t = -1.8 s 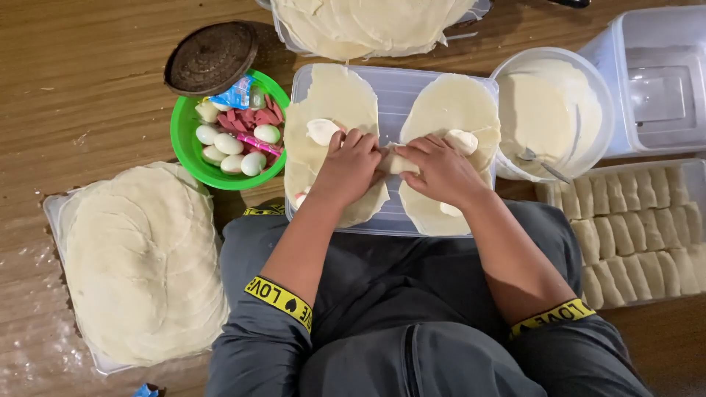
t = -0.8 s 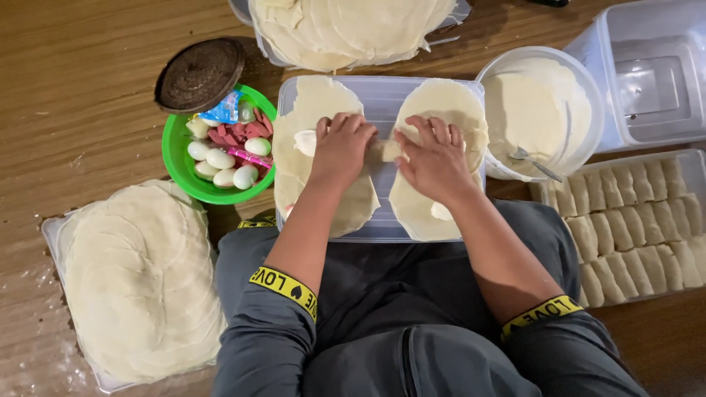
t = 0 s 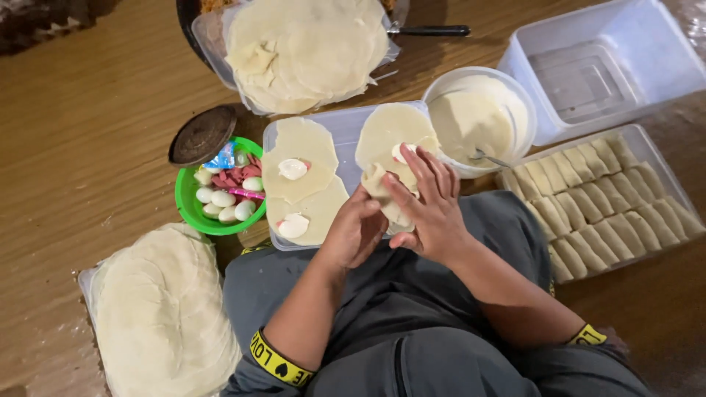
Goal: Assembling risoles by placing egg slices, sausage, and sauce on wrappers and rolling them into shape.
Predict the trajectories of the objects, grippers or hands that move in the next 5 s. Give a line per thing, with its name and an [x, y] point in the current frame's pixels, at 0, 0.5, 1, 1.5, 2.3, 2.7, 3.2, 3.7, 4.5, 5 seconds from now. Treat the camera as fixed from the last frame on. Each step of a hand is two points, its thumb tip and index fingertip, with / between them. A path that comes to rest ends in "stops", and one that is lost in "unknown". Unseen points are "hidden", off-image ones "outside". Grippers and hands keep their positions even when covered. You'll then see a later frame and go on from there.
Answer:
pale filled risole roll: [385, 195] [432, 215] [517, 205] [505, 213] [359, 210] [368, 205] [367, 205] [362, 199] stops
left hand: [379, 205]/[386, 173] [412, 195]/[430, 181] [443, 203]/[476, 179] [469, 249]/[458, 202] [355, 226]/[354, 206] [358, 218]/[356, 211] [354, 192]/[354, 188] [352, 216]/[345, 209] [355, 216]/[348, 208] [364, 227]/[352, 205]
right hand: [387, 250]/[381, 172] [421, 265]/[434, 186] [531, 220]/[513, 182] [503, 219]/[504, 194] [370, 192]/[369, 192] [373, 181]/[374, 185] [372, 185]/[369, 170] [377, 200]/[376, 198] [383, 200]/[387, 193] [386, 182]/[384, 187]

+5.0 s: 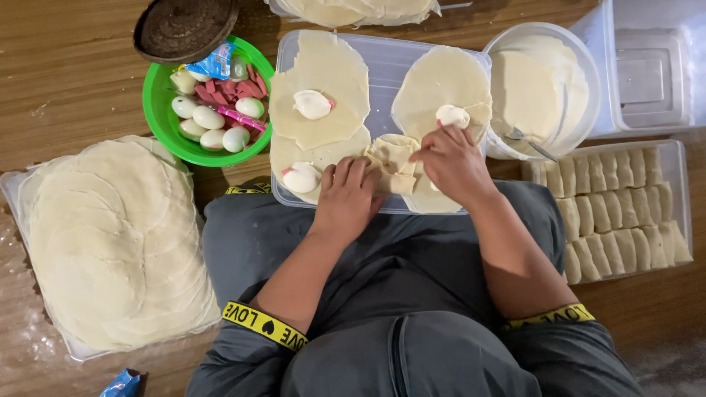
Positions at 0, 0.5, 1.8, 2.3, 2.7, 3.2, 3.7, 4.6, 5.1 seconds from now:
pale filled risole roll: [393, 165] [392, 162] [393, 169] [391, 172] [394, 168] [395, 167] [396, 158] [398, 151] [403, 138]
left hand: [380, 199]/[376, 171] [385, 199]/[389, 170] [379, 189]/[376, 172] [385, 219]/[375, 195] [383, 205]/[382, 195] [381, 195]/[379, 176] [380, 160]/[377, 144] [385, 159]/[378, 145] [393, 148]/[393, 127]
right hand: [423, 154]/[419, 160] [410, 170]/[409, 168] [423, 162]/[412, 162] [420, 130]/[401, 119] [391, 208]/[397, 187] [403, 194]/[404, 182] [415, 167]/[414, 160] [398, 171]/[396, 141] [413, 155]/[417, 130]

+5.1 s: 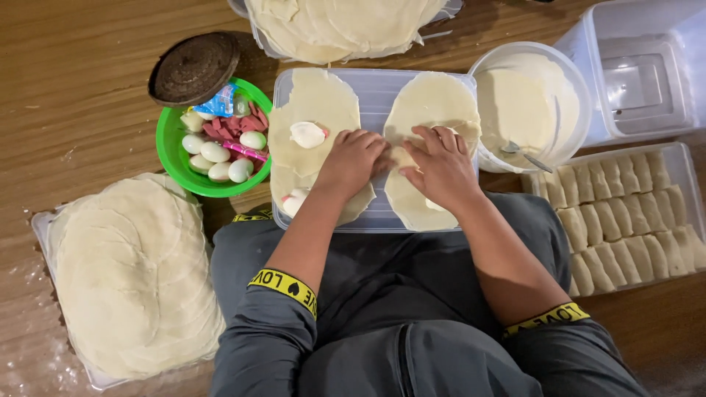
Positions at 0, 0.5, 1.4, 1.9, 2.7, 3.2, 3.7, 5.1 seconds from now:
pale filled risole roll: [396, 156] [400, 199] [579, 270] [591, 236] hidden hidden hidden hidden
risole wrapper with egg, sausage and mayonnaise: [314, 121] [314, 121] [314, 121] [314, 121] [314, 121] [312, 113] [306, 111] [317, 106]
left hand: [388, 165]/[387, 146] [376, 174]/[409, 167] [563, 299]/[603, 339] [462, 282]/[466, 273] [168, 109]/[172, 92] [282, 155]/[276, 143] [263, 133]/[266, 132] [305, 130]/[304, 116]
right hand: [406, 171]/[408, 147] [408, 173]/[404, 161] [626, 271]/[587, 247] [594, 233]/[593, 233] [369, 48]/[357, 34] [326, 132]/[323, 125] [284, 135]/[278, 120] [313, 131]/[310, 114]

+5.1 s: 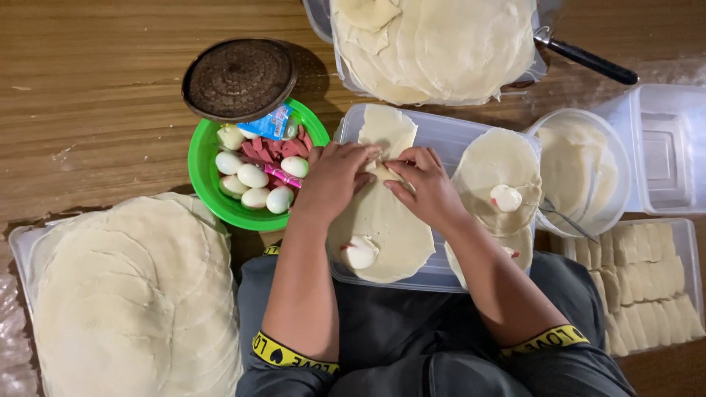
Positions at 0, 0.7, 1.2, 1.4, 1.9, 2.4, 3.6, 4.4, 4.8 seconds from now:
risole wrapper with egg, sausage and mayonnaise: [385, 152] [392, 132] [399, 117] [398, 126] [401, 114] [424, 177] [624, 316] hidden hidden
left hand: [374, 178]/[373, 162] [382, 140]/[378, 127] [383, 132]/[387, 108] [379, 133]/[378, 117] [392, 121]/[387, 98] [435, 206]/[445, 173] [338, 303]/[349, 267] [345, 300]/[335, 283] [339, 284]/[334, 274]
right hand: [389, 183]/[388, 165] [411, 148]/[410, 131] [409, 132]/[404, 105] [408, 134]/[405, 113] [415, 131]/[413, 102] [464, 190]/[469, 136] [630, 333]/[635, 324] [597, 286]/[608, 270] [384, 312]/[385, 305]

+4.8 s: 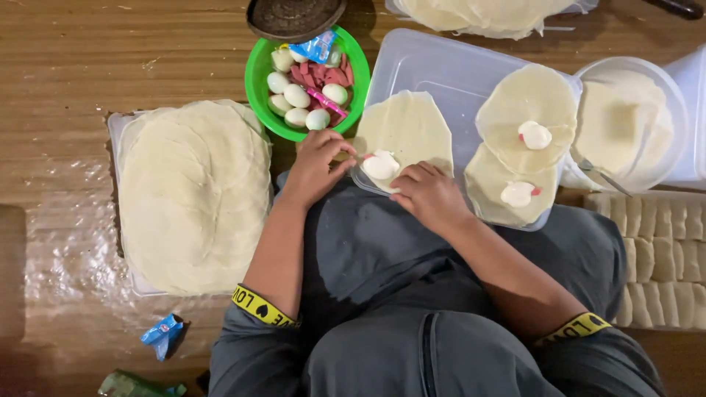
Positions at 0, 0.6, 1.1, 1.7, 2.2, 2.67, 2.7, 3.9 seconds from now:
risole wrapper with egg, sausage and mayonnaise: [404, 141] [404, 142] [401, 134] [408, 137] [411, 133] [411, 131] [411, 132] [420, 128]
left hand: [356, 163]/[353, 153] [366, 149]/[363, 145] [368, 154]/[366, 141] [375, 145]/[373, 141] [383, 129]/[385, 126] [364, 147]/[367, 134] [365, 144]/[368, 133] [394, 158]/[405, 133]
right hand: [395, 194]/[396, 186] [416, 160]/[417, 157] [394, 153]/[398, 129] [423, 153]/[427, 150] [389, 155]/[395, 127] [387, 150]/[383, 132] [387, 150]/[382, 132] [414, 150]/[424, 131]

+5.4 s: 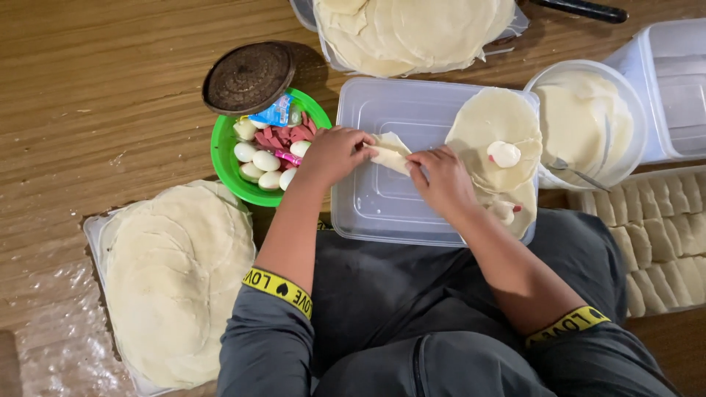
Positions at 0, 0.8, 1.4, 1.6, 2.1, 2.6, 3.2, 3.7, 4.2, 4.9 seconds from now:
risole wrapper with egg, sausage and mayonnaise: [389, 157] [391, 159] [403, 162] [417, 207] [516, 232] [679, 264] [672, 255] [662, 224] hidden hidden
risole wrapper with egg, sausage and mayonnaise: [495, 139] [495, 139] [495, 139] [495, 139] [495, 139] [495, 139] [495, 139] [495, 139] [467, 164] [470, 160]
translucent rectangular plastic lid: [435, 163] [435, 163] [435, 163] [435, 163] [435, 163] [438, 191] [420, 187] [425, 181] [408, 182] [408, 182]
left hand: [373, 155]/[372, 147] [372, 167]/[373, 150] [409, 186]/[408, 148] [433, 219]/[425, 183] [510, 264]/[500, 217] [439, 278]/[445, 247] [396, 268]/[413, 243] [427, 242]/[416, 220] [450, 207]/[443, 200] [445, 178]/[444, 170]
right hand: [411, 168]/[410, 161] [409, 173]/[404, 154] [416, 166]/[422, 139] [448, 201]/[444, 165] [509, 258]/[537, 208] [664, 270]/[663, 258] [670, 265]/[675, 261] [658, 225]/[672, 206] [501, 204]/[506, 203] [471, 191]/[470, 173]

